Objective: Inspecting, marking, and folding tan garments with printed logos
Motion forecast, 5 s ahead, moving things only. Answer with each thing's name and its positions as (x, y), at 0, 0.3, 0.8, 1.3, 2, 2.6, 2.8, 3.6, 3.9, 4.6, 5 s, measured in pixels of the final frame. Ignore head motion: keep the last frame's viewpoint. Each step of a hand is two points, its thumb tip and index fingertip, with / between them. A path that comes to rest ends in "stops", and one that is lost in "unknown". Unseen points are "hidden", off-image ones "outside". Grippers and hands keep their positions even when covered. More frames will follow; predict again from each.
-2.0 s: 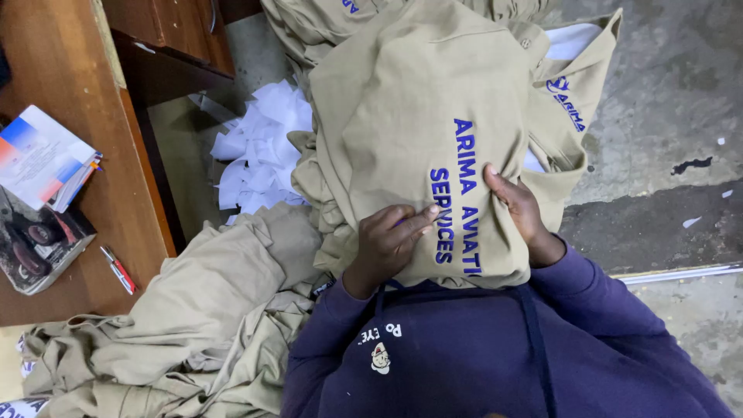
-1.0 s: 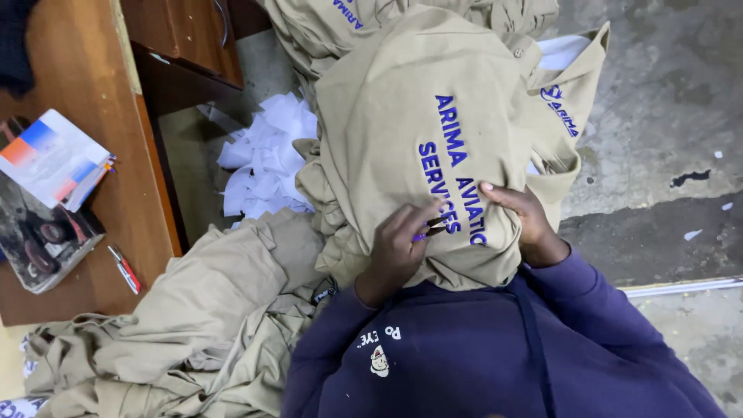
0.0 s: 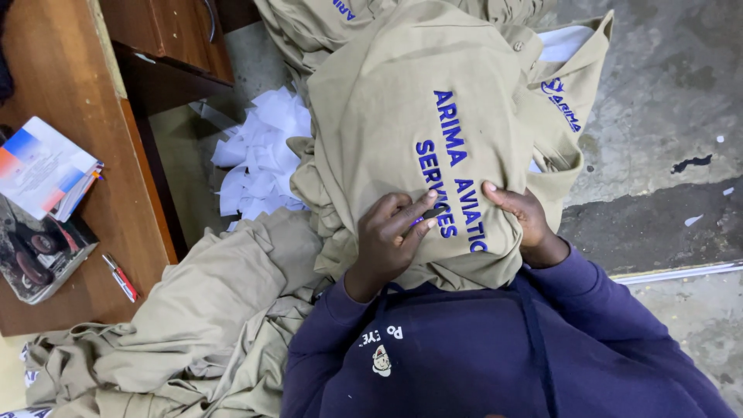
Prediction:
purple thread snips: (424, 217) (424, 217) (423, 217) (421, 218) (421, 217) (421, 215) (424, 213) (420, 237) stops
left hand: (432, 218)/(435, 193) (438, 219)/(440, 193) (431, 219)/(435, 193) (431, 218)/(435, 193) (430, 217)/(435, 194) (432, 210)/(438, 198) (432, 212)/(436, 195) (426, 239)/(427, 218) (425, 240)/(425, 218) (429, 239)/(430, 216) (426, 233)/(432, 215)
right hand: (482, 187)/(471, 178) (481, 188)/(466, 182) (483, 190)/(469, 176) (481, 185)/(469, 174) (484, 188)/(473, 179) (480, 186)/(466, 181) (483, 187)/(468, 180) (489, 181)/(468, 183) (487, 179)/(465, 182) (483, 182)/(463, 182) (477, 181)/(452, 182)

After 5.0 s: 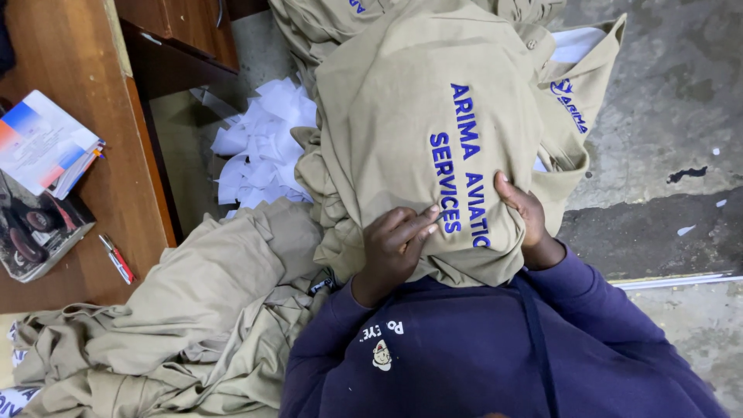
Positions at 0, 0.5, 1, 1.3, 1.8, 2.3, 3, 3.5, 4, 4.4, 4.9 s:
tan shirt with blue lettering: (426, 139) (425, 140) (423, 138) (424, 138) (423, 140) (409, 128) (391, 147) (364, 149) (373, 153) (404, 163) (429, 172)
purple thread snips: (427, 226) (427, 228) (426, 238) (426, 239) (423, 235) (396, 203) (337, 213) (305, 218) (280, 199) (363, 190) (403, 198)
left hand: (432, 224)/(440, 207) (436, 229)/(436, 207) (431, 241)/(436, 219) (432, 240)/(439, 221) (432, 236)/(436, 223) (414, 207)/(409, 159) (438, 263)/(466, 241) (317, 210)/(336, 216) (294, 189)/(314, 194) (380, 190)/(388, 205) (297, 177)/(316, 140)
right hand: (486, 174)/(460, 175) (482, 177)/(456, 179) (490, 173)/(465, 174) (485, 173)/(459, 177) (488, 175)/(453, 182) (397, 266)/(388, 212) (479, 146)/(471, 132) (402, 156)/(387, 63) (448, 114)/(512, 147) (485, 212)/(477, 138) (556, 176)/(543, 139)

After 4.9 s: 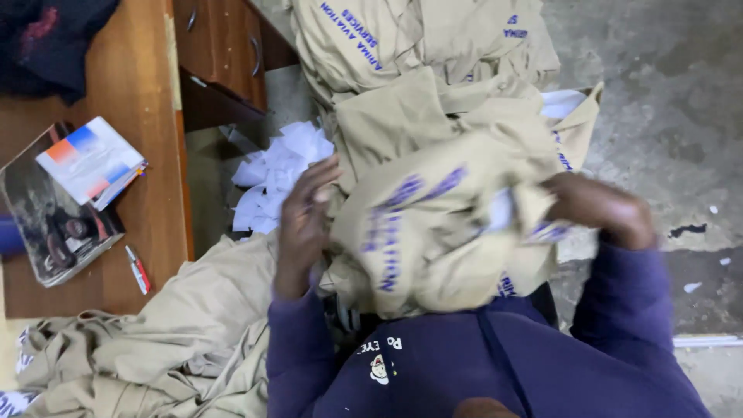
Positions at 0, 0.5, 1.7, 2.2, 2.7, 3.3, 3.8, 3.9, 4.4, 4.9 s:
tan shirt with blue lettering: (435, 215) (426, 189) (431, 178) (441, 225) (441, 225) hidden hidden hidden hidden hidden
tan shirt with blue lettering: (377, 41) (377, 41) (364, 2) (342, 78) (397, 132) (442, 192) (457, 190) (446, 188) (419, 197) (433, 185)
purple thread snips: (412, 228) (448, 238) (269, 56) (309, 147) (386, 204) (482, 276) (454, 251) (448, 246) (418, 221) (441, 218)
left hand: (325, 197)/(342, 171) (436, 229)/(470, 231) (288, 42)/(280, 48) (343, 143)/(341, 133) (377, 179)/(355, 147) (504, 301)/(502, 279) (498, 291)/(526, 283) (489, 297)/(514, 295) (448, 225)/(438, 181) (450, 225)/(445, 200)
right hand: (552, 219)/(539, 187) (414, 130)/(408, 90) (402, 140)/(402, 125) (388, 139)/(390, 88) (417, 138)/(389, 102) (504, 69)/(469, 78) (529, 220)/(545, 179) (514, 212)/(516, 176) (453, 182)/(454, 163) (476, 196)/(478, 167)

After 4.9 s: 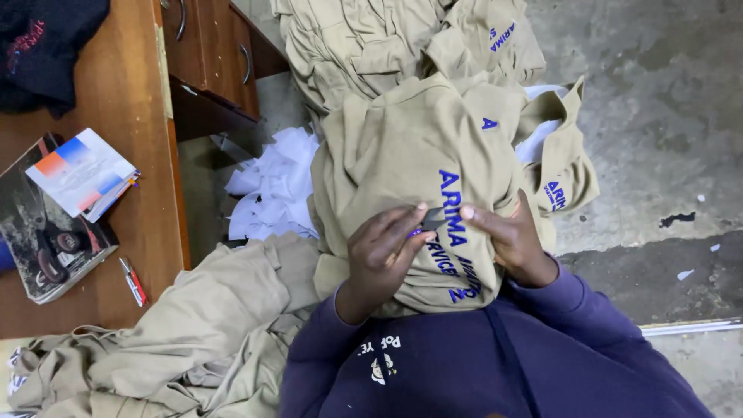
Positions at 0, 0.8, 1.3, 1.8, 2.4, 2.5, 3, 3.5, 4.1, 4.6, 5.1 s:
left hand: (434, 231)/(427, 207) (441, 229)/(436, 206) (435, 223)/(439, 210) (439, 219)/(441, 205) (438, 234)/(434, 213) stops

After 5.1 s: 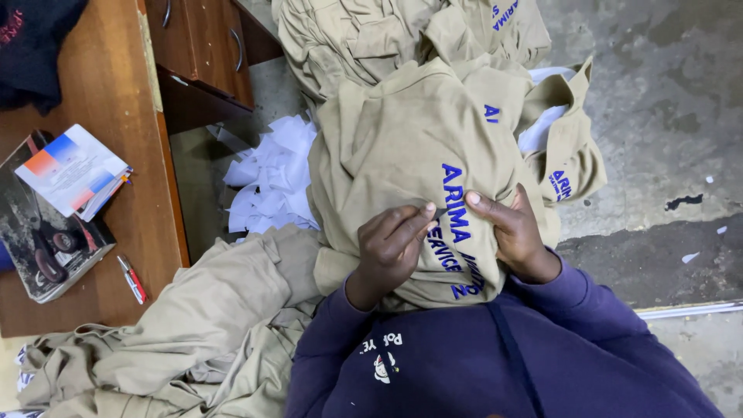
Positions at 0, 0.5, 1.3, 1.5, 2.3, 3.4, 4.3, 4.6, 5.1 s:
purple thread snips: (431, 218) (448, 233) (442, 231) (431, 226) (425, 219) (430, 241) (434, 232) (448, 248) (449, 242)
left hand: (434, 219)/(435, 207) (451, 237)/(448, 219) (442, 235)/(442, 223) (438, 232)/(433, 213) (436, 221)/(430, 203) (444, 239)/(437, 222) (441, 232)/(439, 220) (455, 249)/(452, 231) (456, 244)/(453, 225)
right hand: (465, 191)/(456, 171) (474, 186)/(470, 173) (463, 168)/(454, 168) (457, 170)/(448, 169) (469, 216)/(463, 195) (466, 183)/(461, 166) (471, 191)/(464, 174) (469, 181)/(467, 164) (463, 179)/(461, 163)

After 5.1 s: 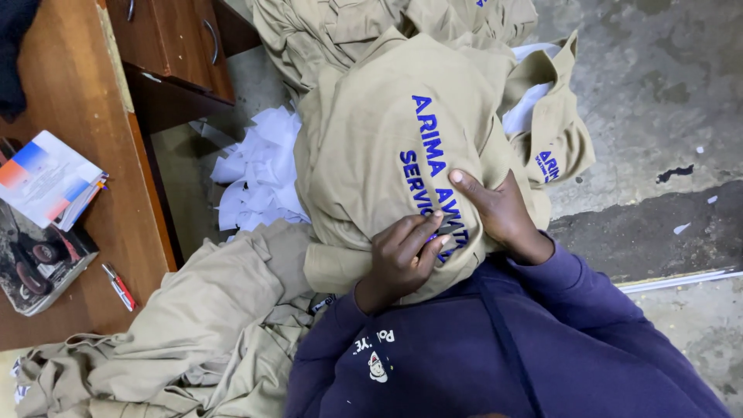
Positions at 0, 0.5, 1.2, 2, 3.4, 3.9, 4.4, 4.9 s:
purple thread snips: (439, 232) (439, 232) (437, 230) (464, 267) (420, 229) (420, 223) (413, 214) (460, 269)
left hand: (446, 234)/(442, 215) (446, 234)/(445, 215) (444, 231)/(442, 215) (470, 269)/(472, 252) (430, 228)/(424, 210) (425, 227)/(419, 210) (417, 220)/(414, 205) (464, 271)/(465, 254)
right hand: (450, 166)/(448, 150) (450, 167)/(444, 158) (447, 168)/(442, 157) (454, 187)/(447, 177) (432, 175)/(427, 160) (432, 181)/(431, 157) (434, 202)/(431, 177) (448, 177)/(449, 157)

